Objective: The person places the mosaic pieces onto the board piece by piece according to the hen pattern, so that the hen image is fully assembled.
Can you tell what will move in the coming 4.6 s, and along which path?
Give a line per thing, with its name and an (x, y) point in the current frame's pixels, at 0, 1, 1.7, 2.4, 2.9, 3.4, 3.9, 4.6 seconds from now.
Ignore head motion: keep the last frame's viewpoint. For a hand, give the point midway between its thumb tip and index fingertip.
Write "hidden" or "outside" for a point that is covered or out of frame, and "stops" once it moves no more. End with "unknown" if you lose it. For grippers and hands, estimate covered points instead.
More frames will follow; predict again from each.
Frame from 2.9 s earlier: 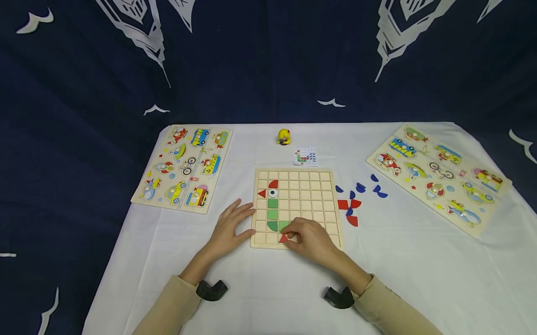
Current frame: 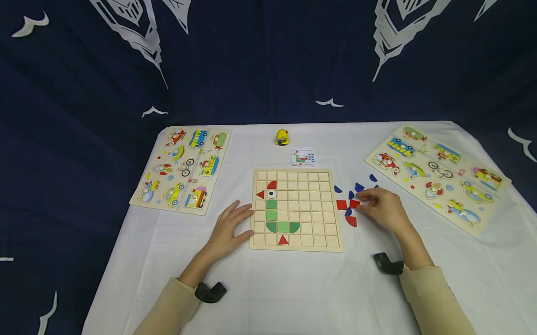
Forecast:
red quarter-circle piece: (354, 204) (355, 203) (306, 206) (283, 214) stops
right hand: (364, 203) (364, 205) (315, 210) (291, 216) (290, 216) (289, 216) (291, 214) (309, 212)

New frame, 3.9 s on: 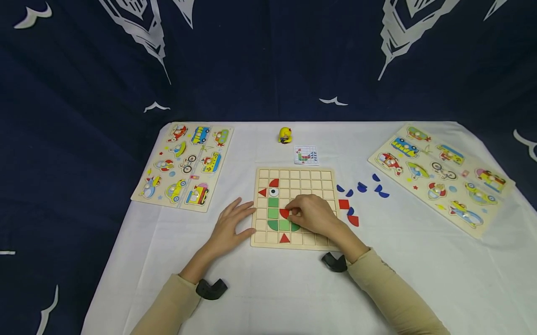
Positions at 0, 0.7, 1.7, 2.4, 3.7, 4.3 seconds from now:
red square piece: (344, 204) (344, 204) (344, 204) (344, 204) (321, 204) (298, 212)
right hand: (294, 213) (311, 211) (363, 210) (352, 206) (328, 206) (305, 213)

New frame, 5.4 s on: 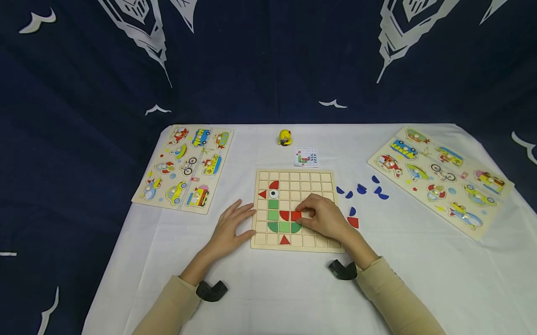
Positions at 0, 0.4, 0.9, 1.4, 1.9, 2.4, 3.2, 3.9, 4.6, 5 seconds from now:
red quarter-circle piece: (354, 222) (354, 222) (354, 222) (354, 222) (354, 222) (355, 220) (353, 217) (355, 215) (347, 206) (346, 207)
right hand: (303, 217) (305, 214) (343, 213) (366, 219) (361, 224) (364, 221) (358, 218) (362, 218) (360, 209) (352, 207)

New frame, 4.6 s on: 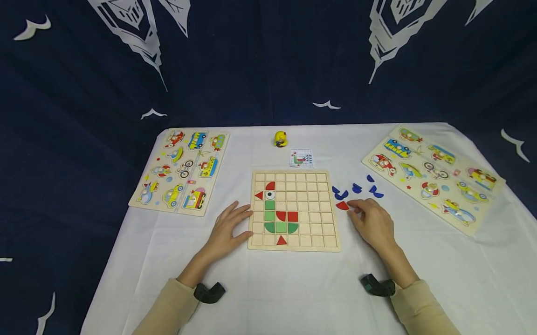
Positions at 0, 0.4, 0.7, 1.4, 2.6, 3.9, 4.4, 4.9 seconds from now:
red quarter-circle piece: (342, 206) (342, 206) (341, 203) (322, 207) (303, 216) stops
right hand: (355, 208) (347, 206) (348, 205) (325, 208) (307, 216) (348, 194) (354, 193) (352, 196)

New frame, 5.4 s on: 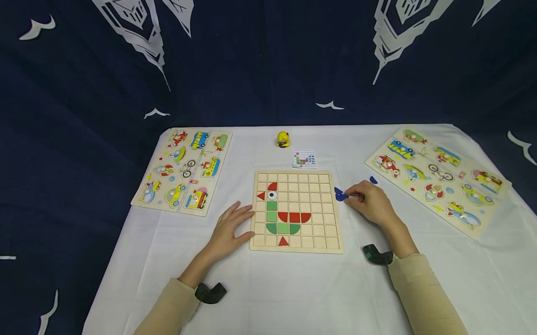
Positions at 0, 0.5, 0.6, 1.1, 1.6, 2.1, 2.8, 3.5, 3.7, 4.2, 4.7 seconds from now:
blue semicircle piece: (344, 196) (342, 194) (341, 193) (312, 202) (305, 208) stops
right hand: (352, 198) (350, 196) (347, 195) (318, 203) (311, 208) (311, 206) (339, 191) (348, 198) (344, 198) (344, 195) (338, 194)

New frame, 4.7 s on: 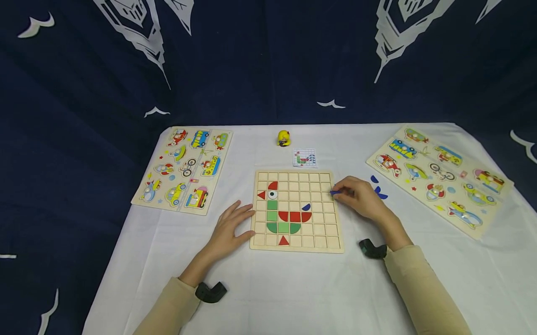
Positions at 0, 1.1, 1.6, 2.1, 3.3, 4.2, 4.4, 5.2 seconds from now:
blue semicircle piece: (335, 193) (317, 196) stops
blue semicircle piece: (338, 188) (338, 188) (338, 188) (338, 188) (340, 186) (327, 195) stops
right hand: (339, 193) (321, 198) (332, 192) (359, 187) (346, 187) (333, 196) (333, 196) (368, 189)

